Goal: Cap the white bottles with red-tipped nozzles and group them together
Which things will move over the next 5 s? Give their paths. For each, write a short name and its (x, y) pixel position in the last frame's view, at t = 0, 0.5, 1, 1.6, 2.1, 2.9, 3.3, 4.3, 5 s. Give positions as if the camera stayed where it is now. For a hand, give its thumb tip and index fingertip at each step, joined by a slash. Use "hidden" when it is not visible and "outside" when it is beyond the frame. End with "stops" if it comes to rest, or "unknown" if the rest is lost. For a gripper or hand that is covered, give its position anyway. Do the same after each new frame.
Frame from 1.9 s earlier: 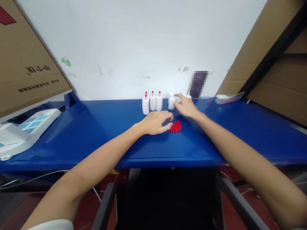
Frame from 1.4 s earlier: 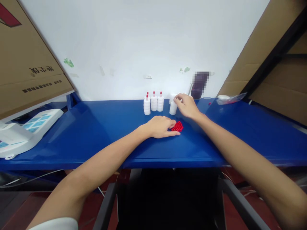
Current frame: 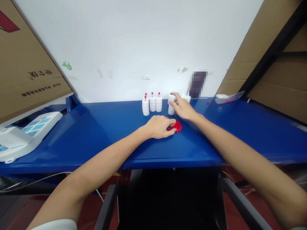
small red tip cap: hidden hidden (166, 126) (163, 124) (162, 125) (164, 124) hidden hidden (157, 112)
left hand: (175, 130)/(169, 129) (174, 130)/(170, 130) (171, 127)/(167, 127) (169, 125)/(159, 127) (168, 125)/(159, 128) (171, 125)/(161, 128) (171, 125)/(162, 128) (161, 106)/(155, 116) (162, 103)/(155, 113)
right hand: (170, 102)/(169, 94) (169, 102)/(168, 95) (169, 102)/(168, 96) (169, 102)/(167, 103) (169, 102)/(167, 103) (169, 102)/(167, 104) (169, 103)/(167, 104) (165, 112)/(163, 113) (161, 111)/(159, 111)

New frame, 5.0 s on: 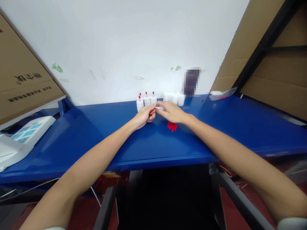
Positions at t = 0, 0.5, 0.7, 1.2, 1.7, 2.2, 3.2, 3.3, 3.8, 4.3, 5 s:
white ribbed plastic bottle: (161, 110) hidden hidden hidden hidden hidden hidden hidden (157, 116) stops
small red tip cap: (152, 112) hidden hidden hidden (166, 98) (163, 104) hidden hidden (157, 110) (157, 110) hidden
left hand: (156, 102)/(150, 113) (158, 114)/(156, 119) (159, 116)/(156, 121) (162, 119)/(153, 123) (163, 120)/(153, 124) (163, 120)/(153, 124) (160, 115)/(159, 118) (159, 115)/(158, 119) (164, 119)/(155, 123) (164, 121)/(155, 125) (165, 121)/(154, 125)
right hand: (156, 110)/(154, 110) (154, 111)/(160, 116) (156, 113)/(161, 119) (163, 107)/(168, 112) (161, 107)/(163, 106) (160, 111)/(161, 107) (156, 111)/(165, 121) (157, 113)/(165, 121) (164, 104)/(168, 111) (163, 97)/(163, 107) (157, 105)/(160, 109)

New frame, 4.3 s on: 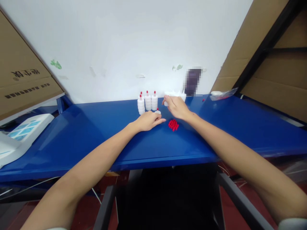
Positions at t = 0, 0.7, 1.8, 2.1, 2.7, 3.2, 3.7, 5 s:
white nozzle lid: hidden hidden hidden (169, 105) (167, 105) (165, 104) (160, 110) (166, 100)
left hand: (165, 120)/(155, 124) (165, 121)/(155, 125) (165, 121)/(155, 124) (165, 121)/(155, 124) (166, 117)/(155, 122) (157, 102)/(152, 113) (159, 103)/(155, 113) (163, 122)/(159, 121)
right hand: (164, 96)/(163, 106) (158, 104)/(160, 108) (167, 107)/(165, 103) (163, 107)/(162, 106) (168, 99)/(169, 105) (160, 107)/(161, 108) (158, 114)/(154, 112) (165, 104)/(164, 102)

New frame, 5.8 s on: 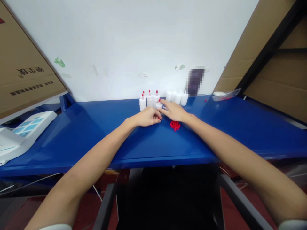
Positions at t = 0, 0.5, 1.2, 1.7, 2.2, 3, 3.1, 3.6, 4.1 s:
small red tip cap: (160, 119) (160, 118) (162, 110) (163, 105) hidden hidden hidden hidden hidden
left hand: (159, 121)/(161, 122) (158, 120)/(161, 122) (163, 111)/(165, 112) (162, 107)/(165, 105) (162, 108)/(166, 106) (163, 107)/(165, 105) (163, 108)/(164, 107) (167, 122)/(164, 122) (168, 123)/(164, 123)
right hand: (159, 109)/(159, 106) (162, 105)/(166, 103) (168, 102)/(171, 110) (163, 108)/(162, 107) (162, 107)/(163, 109) (165, 105)/(162, 106) (168, 101)/(167, 106) (170, 99)/(168, 105) unknown

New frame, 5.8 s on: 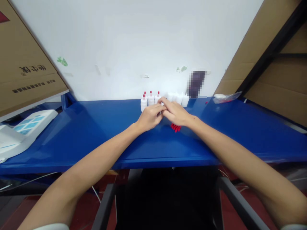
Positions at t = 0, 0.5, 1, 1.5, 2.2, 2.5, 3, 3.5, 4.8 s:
white ribbed plastic bottle: hidden hidden (160, 109) (164, 113) (163, 111) (158, 108) (153, 104) stops
small red tip cap: hidden hidden (161, 100) (166, 105) (164, 102) (159, 98) (153, 96) stops
white ribbed plastic bottle: hidden hidden hidden hidden hidden hidden hidden (178, 101) (176, 108)
left hand: (163, 112)/(167, 111) (165, 114)/(168, 112) (162, 111)/(158, 101) (166, 114)/(163, 109) (164, 114)/(161, 109) (159, 109)/(154, 103) (162, 116)/(159, 110) (159, 114)/(156, 110) (173, 132)/(179, 130)
right hand: (163, 112)/(157, 107) (165, 111)/(160, 109) (172, 101)/(172, 103) (169, 96)/(162, 96) (164, 100)/(166, 103) (168, 100)/(168, 106) (176, 98)/(175, 105) (193, 91)/(189, 96) (173, 101)/(177, 105)

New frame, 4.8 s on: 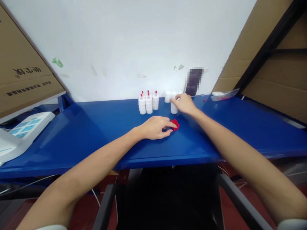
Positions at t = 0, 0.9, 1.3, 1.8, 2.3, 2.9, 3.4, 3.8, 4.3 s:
left hand: (171, 131)/(177, 129) (172, 133)/(175, 131) (172, 131)/(174, 132) (169, 129)/(170, 129) (167, 124)/(168, 125) (165, 122)/(166, 124) (167, 117)/(168, 120) (169, 126)/(173, 128) (169, 129)/(175, 129)
right hand: (171, 100)/(175, 104) (164, 99)/(172, 108) stops

